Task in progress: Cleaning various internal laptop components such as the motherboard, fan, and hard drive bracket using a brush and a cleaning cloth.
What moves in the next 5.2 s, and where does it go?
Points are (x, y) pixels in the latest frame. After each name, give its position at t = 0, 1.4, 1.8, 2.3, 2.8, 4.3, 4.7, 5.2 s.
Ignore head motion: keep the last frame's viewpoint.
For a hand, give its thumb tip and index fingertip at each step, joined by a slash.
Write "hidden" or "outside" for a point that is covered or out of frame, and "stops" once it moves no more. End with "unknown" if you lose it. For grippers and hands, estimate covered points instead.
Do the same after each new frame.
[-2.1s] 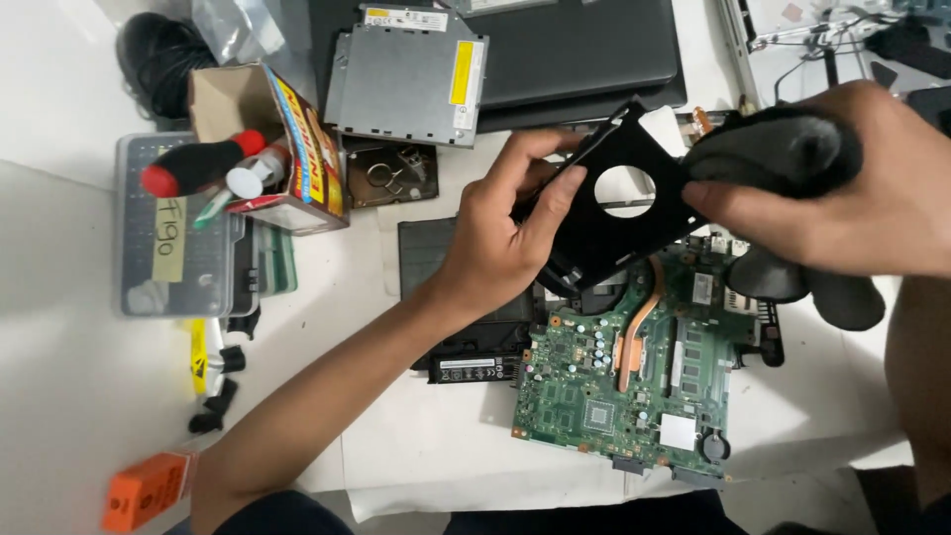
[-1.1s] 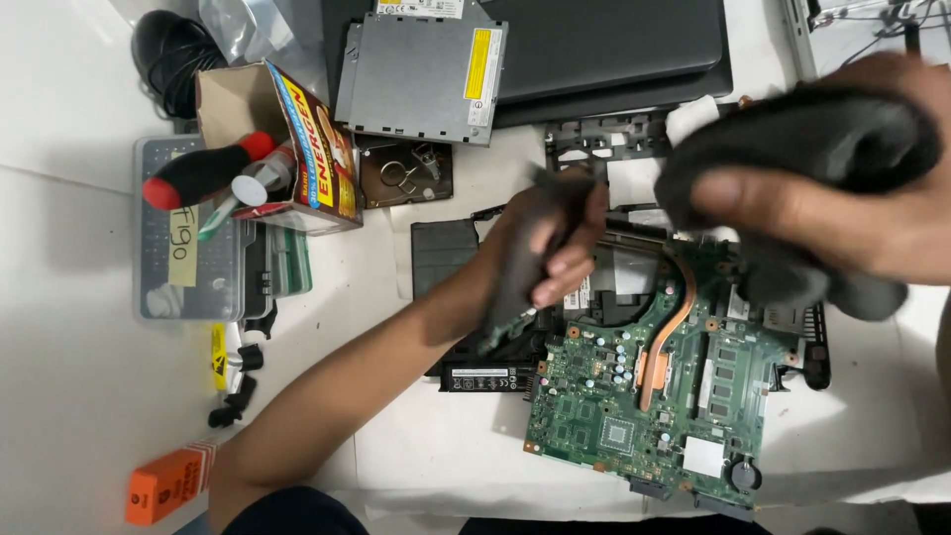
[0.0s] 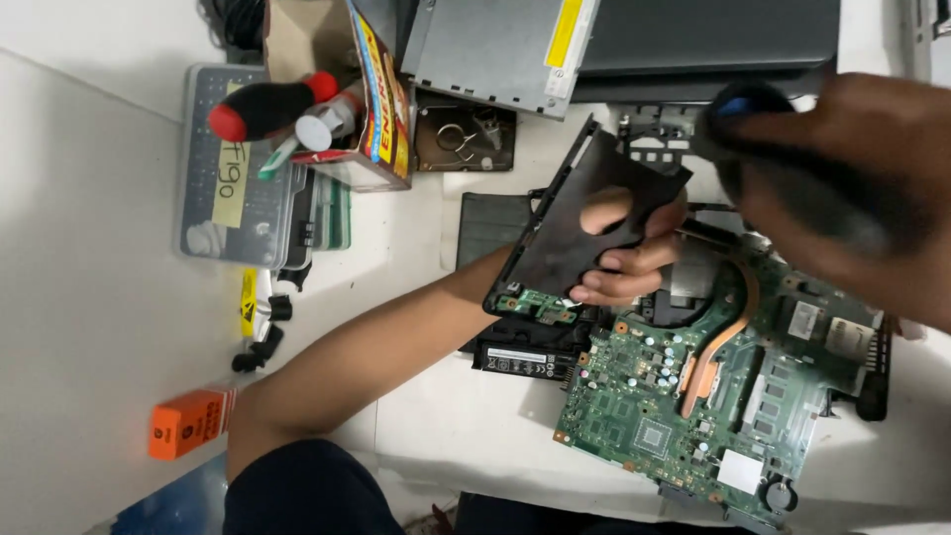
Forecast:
black and silver drive bracket with round hole: (591, 223) (578, 176) (659, 100) (616, 124) (583, 118) (600, 129) (606, 132) (557, 106)
dark grey cleaning cloth: (802, 178) (739, 311) (798, 279) (758, 300) (793, 259) (760, 294) (764, 293) (835, 264)
left hand: (640, 210)/(651, 238) (592, 103)/(693, 131) (532, 158)/(642, 139) (613, 253)/(636, 257) (603, 238)/(622, 271) (599, 243)/(641, 182) (594, 243)/(638, 195) (585, 216)/(632, 215)
right hand: (744, 195)/(734, 127) (649, 286)/(608, 279) (708, 197)/(739, 218) (686, 240)/(689, 255) (735, 169)/(759, 136) (691, 299)/(671, 292) (664, 242)/(628, 223) (635, 328)/(650, 306)

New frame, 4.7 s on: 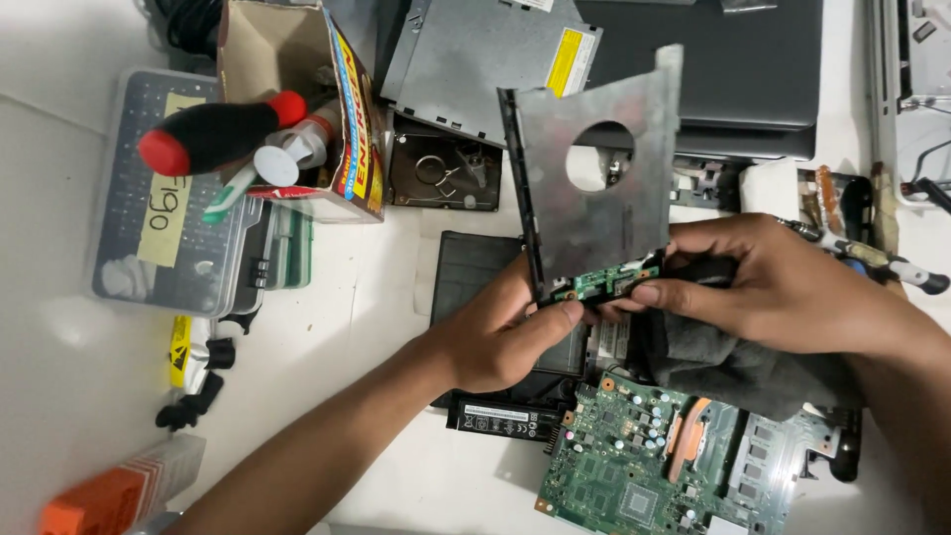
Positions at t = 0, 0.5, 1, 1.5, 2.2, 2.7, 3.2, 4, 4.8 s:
black and silver drive bracket with round hole: (594, 186) (547, 157) (558, 169) (550, 183) (564, 168) (558, 187) (580, 185) (504, 185) (511, 185)
dark grey cleaning cloth: (736, 349) (801, 324) (703, 346) stops
wooden-handled paintbrush: (884, 211) (884, 211) (884, 211) (884, 211) (892, 280) (880, 275) (748, 341) (683, 339) (681, 413)
slim black and white precision screwdriver: (862, 256) (862, 256) (814, 235) (743, 258) (753, 298) stops
left hand: (582, 306)/(626, 255) (574, 278)/(619, 275) (587, 290)/(569, 309) (594, 296)/(605, 289) (604, 286)/(633, 260) (612, 320)/(626, 284) (605, 325)/(600, 275) (589, 300)/(563, 286) (597, 295)/(552, 297)
right hand: (650, 304)/(611, 279) (620, 396)/(634, 370) (816, 260)/(816, 230) (759, 280)/(734, 269) (875, 183)/(895, 174) (858, 244)/(866, 244) (770, 387)/(735, 355) (696, 359)/(708, 358) (845, 456)/(708, 372)

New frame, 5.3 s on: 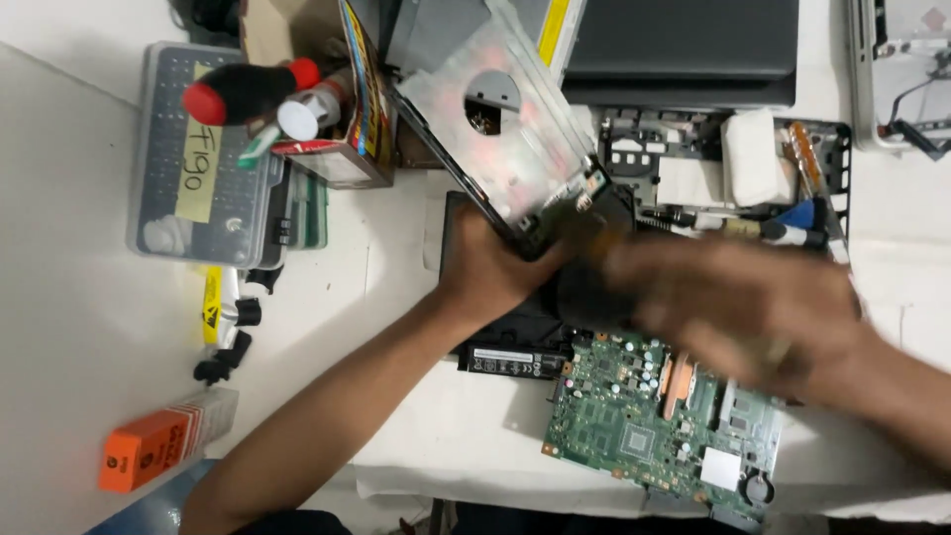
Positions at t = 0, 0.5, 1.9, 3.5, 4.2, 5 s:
black and silver drive bracket with round hole: (502, 131) (508, 133) (511, 135) (580, 163) (664, 225) (652, 230)
wooden-handled paintbrush: (654, 275) (669, 259) (664, 285) (833, 245) (747, 276) (762, 293)
left hand: (588, 233)/(553, 236) (593, 241)/(575, 199) (588, 248)/(582, 215) (613, 275)/(596, 242) (622, 322)/(634, 225) (603, 361)/(655, 237)
right hand: (679, 311)/(703, 266) (706, 286)/(679, 278) (682, 319)/(681, 332) (753, 210)/(740, 199) (645, 333)/(674, 237) (677, 289)/(679, 257)

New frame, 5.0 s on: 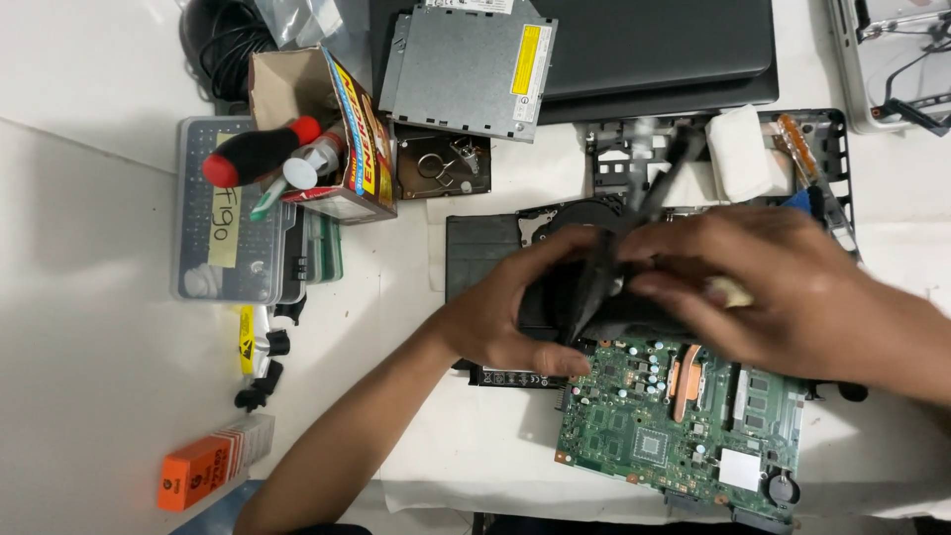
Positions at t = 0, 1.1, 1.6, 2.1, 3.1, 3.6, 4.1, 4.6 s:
black and silver drive bracket with round hole: (624, 238) (561, 248) (556, 249) (534, 246) (531, 269) (569, 307) (623, 254) (625, 228)
wooden-handled paintbrush: (724, 291) (731, 213) (750, 206) (737, 226) (715, 280) (752, 262) (787, 296) (791, 253)
left hand: (585, 367)/(628, 244) (593, 358)/(611, 240) (592, 354)/(609, 224) (591, 343)/(595, 266) (597, 344)/(606, 202) (605, 316)/(593, 248) (608, 256)/(576, 209) (609, 279)/(531, 229)
right hand: (656, 292)/(654, 261) (735, 227)/(690, 202) (783, 194)/(727, 191) (711, 229)/(668, 227) (686, 282)/(681, 282) (700, 291)/(665, 264) (683, 302)/(674, 234) (708, 267)/(692, 176)

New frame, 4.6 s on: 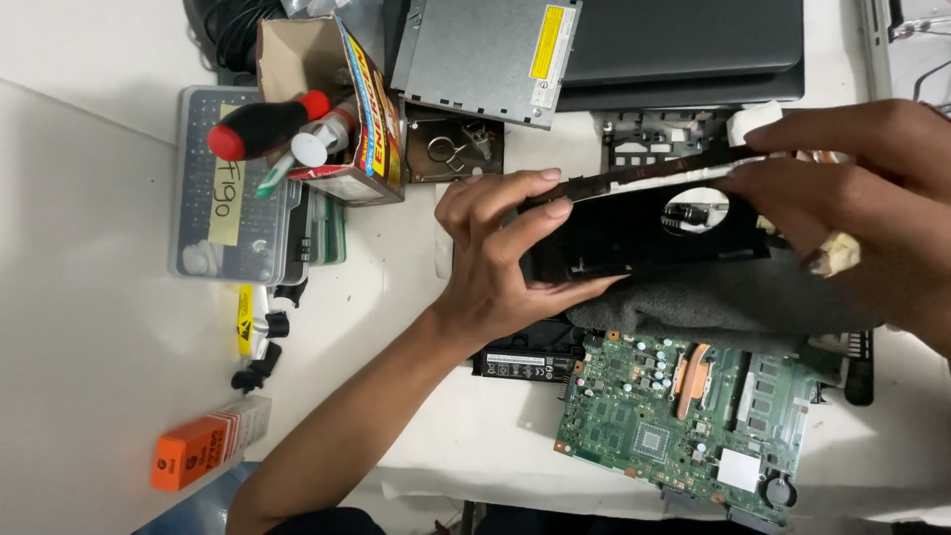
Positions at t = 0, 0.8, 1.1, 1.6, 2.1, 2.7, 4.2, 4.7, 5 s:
black and silver drive bracket with round hole: (654, 220) (654, 224) (658, 226) (666, 233) (662, 224) (663, 238) (664, 260) stops
wooden-handled paintbrush: (832, 253) (827, 242) (843, 240) (848, 238) (840, 228) (841, 228) (847, 235) (845, 252) (849, 239)
left hand: (629, 272)/(557, 216) (633, 289)/(547, 208) (636, 299)/(550, 212) (642, 310)/(562, 214) (633, 295)/(568, 203) (623, 320)/(573, 188) (579, 222)/(585, 205) stops
right hand: (739, 264)/(732, 168) (742, 188)/(743, 158) (745, 180)/(764, 152) (772, 176)/(742, 152) (729, 193)/(745, 152) (715, 205)/(734, 160) (728, 229)/(707, 182) (725, 241)/(715, 205) (730, 215)/(720, 188)

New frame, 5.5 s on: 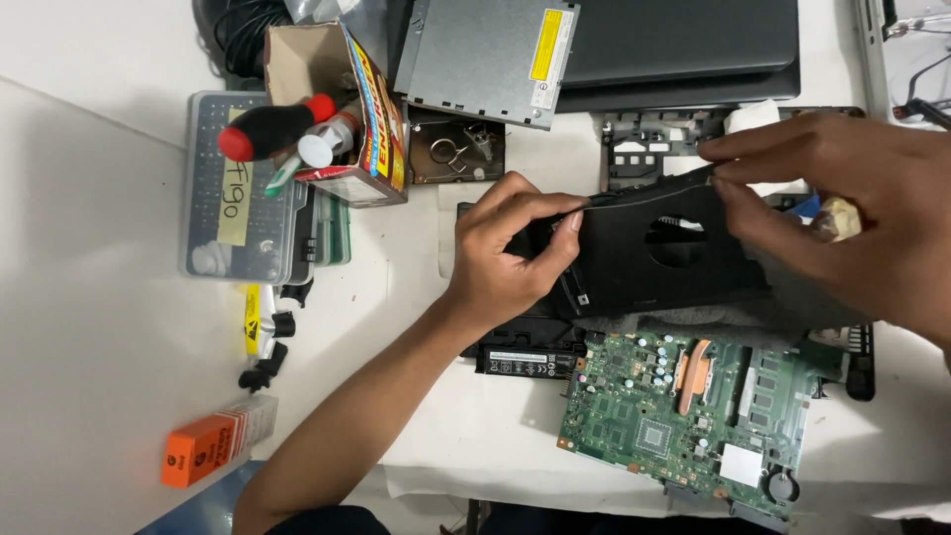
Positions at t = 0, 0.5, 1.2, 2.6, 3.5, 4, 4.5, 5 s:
black and silver drive bracket with round hole: (661, 250) (659, 252) (664, 249) (615, 212) (605, 162) (622, 160) (560, 179) (556, 166)
wooden-handled paintbrush: (835, 220) (844, 237) (837, 212) (708, 257) (763, 238) (720, 220) (720, 228) (782, 223)
left hand: (575, 215)/(580, 200) (576, 215)/(581, 195) (579, 221)/(584, 207) (583, 212)/(591, 184) (535, 187)/(544, 160) (526, 237)/(517, 189) (621, 260)/(607, 203) (611, 246)/(599, 201)
right hand: (722, 196)/(719, 173) (720, 251)/(711, 201) (716, 199)/(734, 200) (666, 289)/(659, 267) (757, 187)/(791, 245) (638, 243)/(646, 251) (646, 242)/(640, 229) (759, 171)/(710, 194)

